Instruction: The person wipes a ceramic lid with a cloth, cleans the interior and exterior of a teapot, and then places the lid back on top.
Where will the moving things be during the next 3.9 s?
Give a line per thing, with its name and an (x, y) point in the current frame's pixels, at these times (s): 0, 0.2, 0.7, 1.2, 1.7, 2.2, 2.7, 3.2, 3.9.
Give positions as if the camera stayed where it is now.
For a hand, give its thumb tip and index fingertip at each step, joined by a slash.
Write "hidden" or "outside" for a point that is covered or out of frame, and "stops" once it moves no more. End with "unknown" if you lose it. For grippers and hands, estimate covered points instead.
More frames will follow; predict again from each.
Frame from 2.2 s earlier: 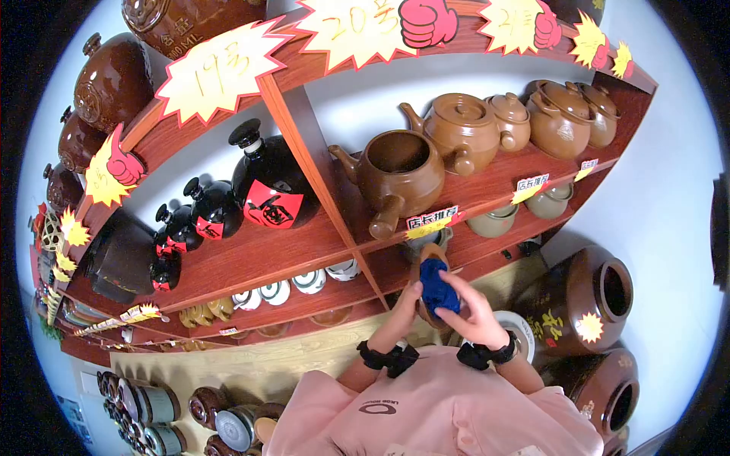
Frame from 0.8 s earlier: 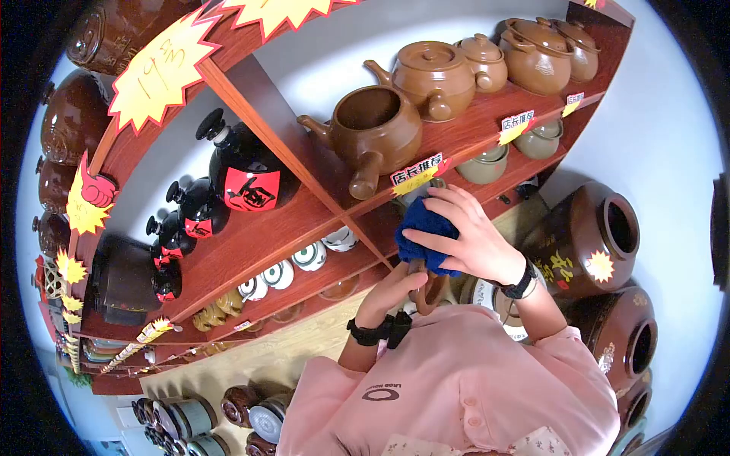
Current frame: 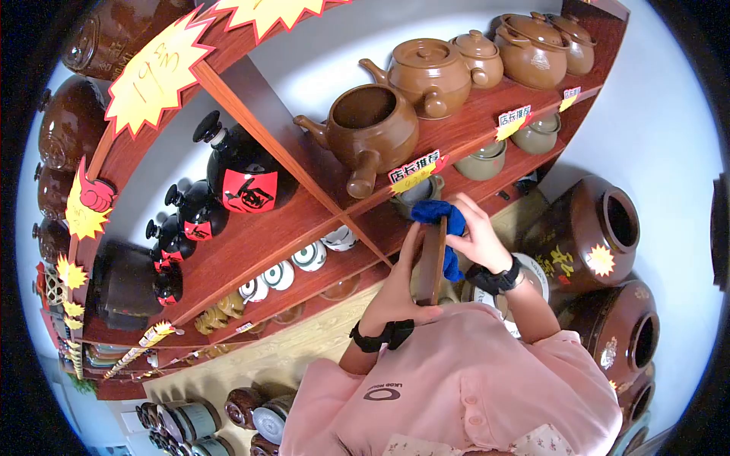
brown ceramic lid: (431, 262) (428, 263) (421, 250) (419, 259) (428, 243) (425, 275) (429, 250) stops
blue cloth: (445, 228) (449, 239) (453, 237) (439, 244) (460, 237) (427, 259) (460, 233) (459, 227) (457, 234)
left hand: (444, 312)/(418, 226) (447, 313)/(416, 219) (420, 256)/(414, 245) (417, 264)/(411, 247) (415, 255)/(407, 247) (425, 272)/(417, 273) (420, 261)/(412, 245) (429, 261)/(419, 239) (431, 255)/(423, 243)
right hand: (441, 235)/(442, 207) (436, 238)/(439, 215) (455, 249)/(461, 221) (445, 252)/(450, 225) (451, 242)/(463, 218) (448, 272)/(437, 252) (450, 241)/(462, 214) (454, 238)/(459, 211) (454, 245)/(459, 215)

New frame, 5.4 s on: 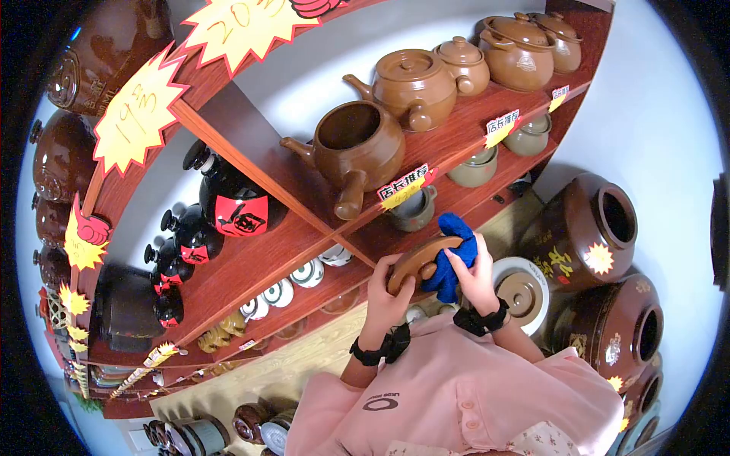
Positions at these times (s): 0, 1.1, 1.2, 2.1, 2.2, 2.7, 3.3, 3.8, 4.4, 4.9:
brown ceramic lid: (422, 262) (420, 254) (420, 251) (398, 262) (397, 264) (398, 252) (401, 265) (377, 267) (391, 264) (393, 283)
blue cloth: (453, 253) (453, 245) (417, 249) (424, 288) (420, 274) (406, 273) (396, 266) (400, 260) (393, 273) (393, 269)
left hand: (415, 276)/(405, 258) (402, 253)/(401, 243) (399, 253)/(398, 241) (366, 263)/(377, 252) (364, 263)/(372, 253) (363, 258)/(375, 249) (368, 265)/(375, 257) (346, 270)/(355, 260) (356, 270)/(365, 263) (364, 278)/(369, 266)
right hand: (446, 255)/(457, 230) (446, 266)/(461, 228) (431, 281)/(429, 238) (436, 303)/(421, 282) (434, 290)/(420, 267) (417, 302)/(385, 280) (402, 290)/(376, 261) (413, 284)/(389, 260) (399, 304)/(373, 280) (408, 287)/(389, 257)

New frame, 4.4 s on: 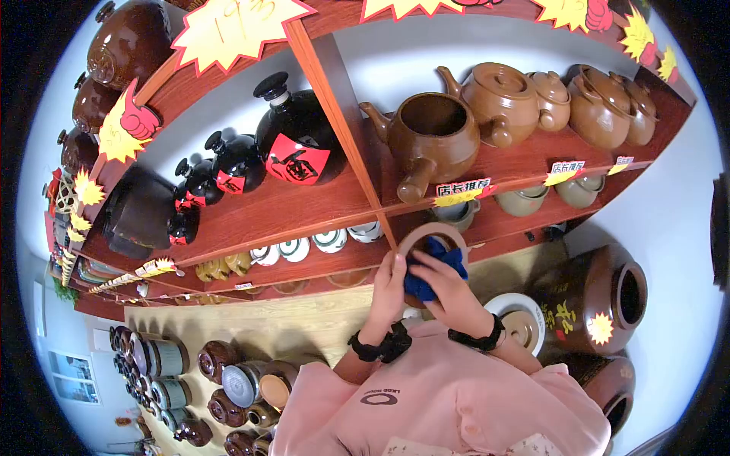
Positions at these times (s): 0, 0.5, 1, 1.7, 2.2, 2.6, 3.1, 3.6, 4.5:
brown ceramic lid: (432, 260) (427, 279) (434, 273) (432, 272) (441, 269) (430, 274) (427, 288) (435, 284) (448, 263)
blue cloth: (435, 269) (437, 266) (432, 274) (445, 280) (437, 277) (454, 259) (435, 283) (445, 288) (487, 253)
left hand: (399, 254)/(406, 250) (402, 264)/(408, 254) (404, 264)/(409, 258) (410, 264)/(409, 257) (410, 258)/(418, 256) (414, 270)/(408, 256) (430, 295)/(428, 286) (436, 299)/(433, 296) (431, 284)/(427, 258)
right hand: (428, 300)/(415, 269) (442, 287)/(438, 253) (421, 302)/(417, 267) (450, 298)/(445, 272) (434, 312)/(425, 284) (452, 278)/(462, 244) (448, 304)/(426, 267) (458, 293)/(444, 267) (475, 268)/(485, 233)

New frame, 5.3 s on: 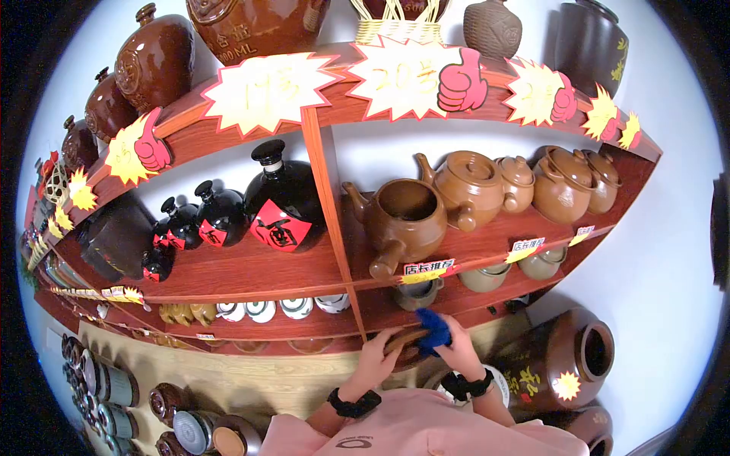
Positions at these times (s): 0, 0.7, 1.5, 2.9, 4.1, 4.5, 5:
brown ceramic lid: (406, 340) (408, 343) (413, 332) (401, 333) (387, 324) (389, 324) (314, 320)
blue cloth: (433, 331) (436, 335) (446, 326) (403, 349) (403, 337) (388, 329) (398, 311)
left hand: (400, 346)/(398, 333) (402, 355)/(399, 336) (405, 338)/(398, 324) (372, 321)/(381, 321) (355, 312)/(367, 312) (365, 314)/(371, 313) (296, 321)/(294, 313)
right hand: (433, 344)/(433, 316) (434, 348)/(431, 320) (427, 334)/(433, 313) (415, 371)/(396, 361) (416, 354)/(399, 340) (404, 347)/(382, 327) (400, 322)/(403, 301)

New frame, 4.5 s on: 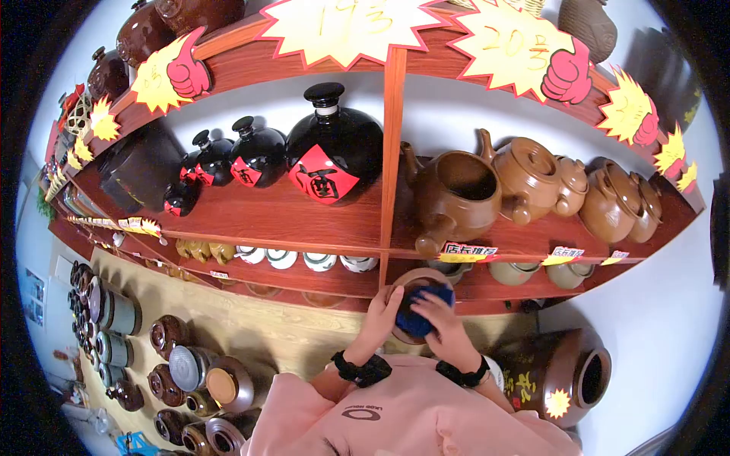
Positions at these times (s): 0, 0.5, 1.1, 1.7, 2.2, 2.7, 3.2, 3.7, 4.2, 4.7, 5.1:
brown ceramic lid: (420, 303) (343, 284) (278, 236) (277, 214) stops
blue cloth: (420, 310) (433, 292) (430, 287) (436, 286) (426, 284) (443, 293) (486, 265) (435, 226) (447, 231) (459, 213) (450, 204)
left hand: (398, 288)/(403, 287) (322, 282)/(321, 272) (260, 238)/(258, 233) (259, 213)/(259, 212) (259, 218)/(250, 213) (260, 212)/(251, 208) (287, 219)/(274, 203) (392, 257)/(398, 232) (410, 239)/(422, 208) (415, 211)/(420, 201) (417, 207)/(418, 200)
right hand: (431, 332)/(415, 307) (433, 305)/(441, 282) (433, 296)/(436, 276) (439, 292)/(444, 274) (427, 288)/(431, 274) (450, 291)/(455, 278) (486, 264)/(497, 247) (450, 240)/(453, 206) (458, 265)/(470, 227) (494, 228)/(495, 213) (482, 220)/(486, 206)

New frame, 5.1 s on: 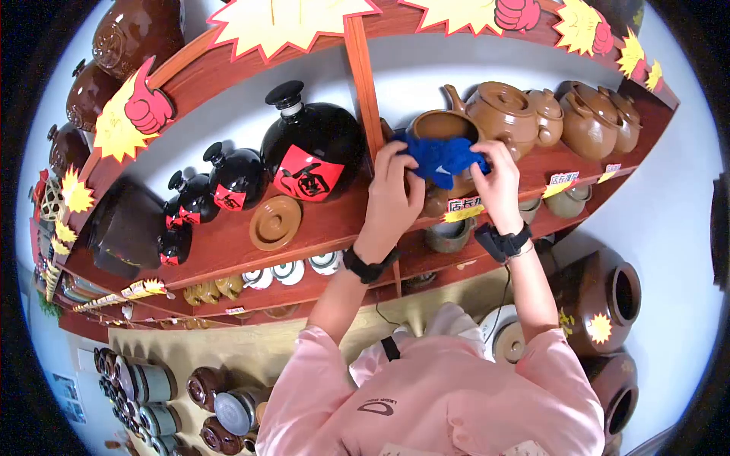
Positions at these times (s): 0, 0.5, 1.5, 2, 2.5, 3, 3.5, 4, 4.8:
blue cloth: (443, 157) (441, 190) (425, 194) (428, 203) (430, 212) (438, 228) (479, 174) (460, 166) (472, 199)
left hand: (411, 170)/(411, 162) (427, 202)/(412, 180) (429, 209)/(413, 186) (426, 218)/(413, 200) (429, 231)/(415, 217) (425, 236)/(414, 218) (440, 189)/(441, 185) (452, 207)/(442, 182) (439, 200)/(441, 180)
right hand: (476, 164)/(477, 149) (467, 229)/(463, 193) (439, 217)/(422, 180) (436, 219)/(420, 200) (438, 228)/(425, 220) (458, 240)/(443, 227) (485, 182)/(491, 159) (457, 187)/(454, 164) (459, 212)/(491, 187)

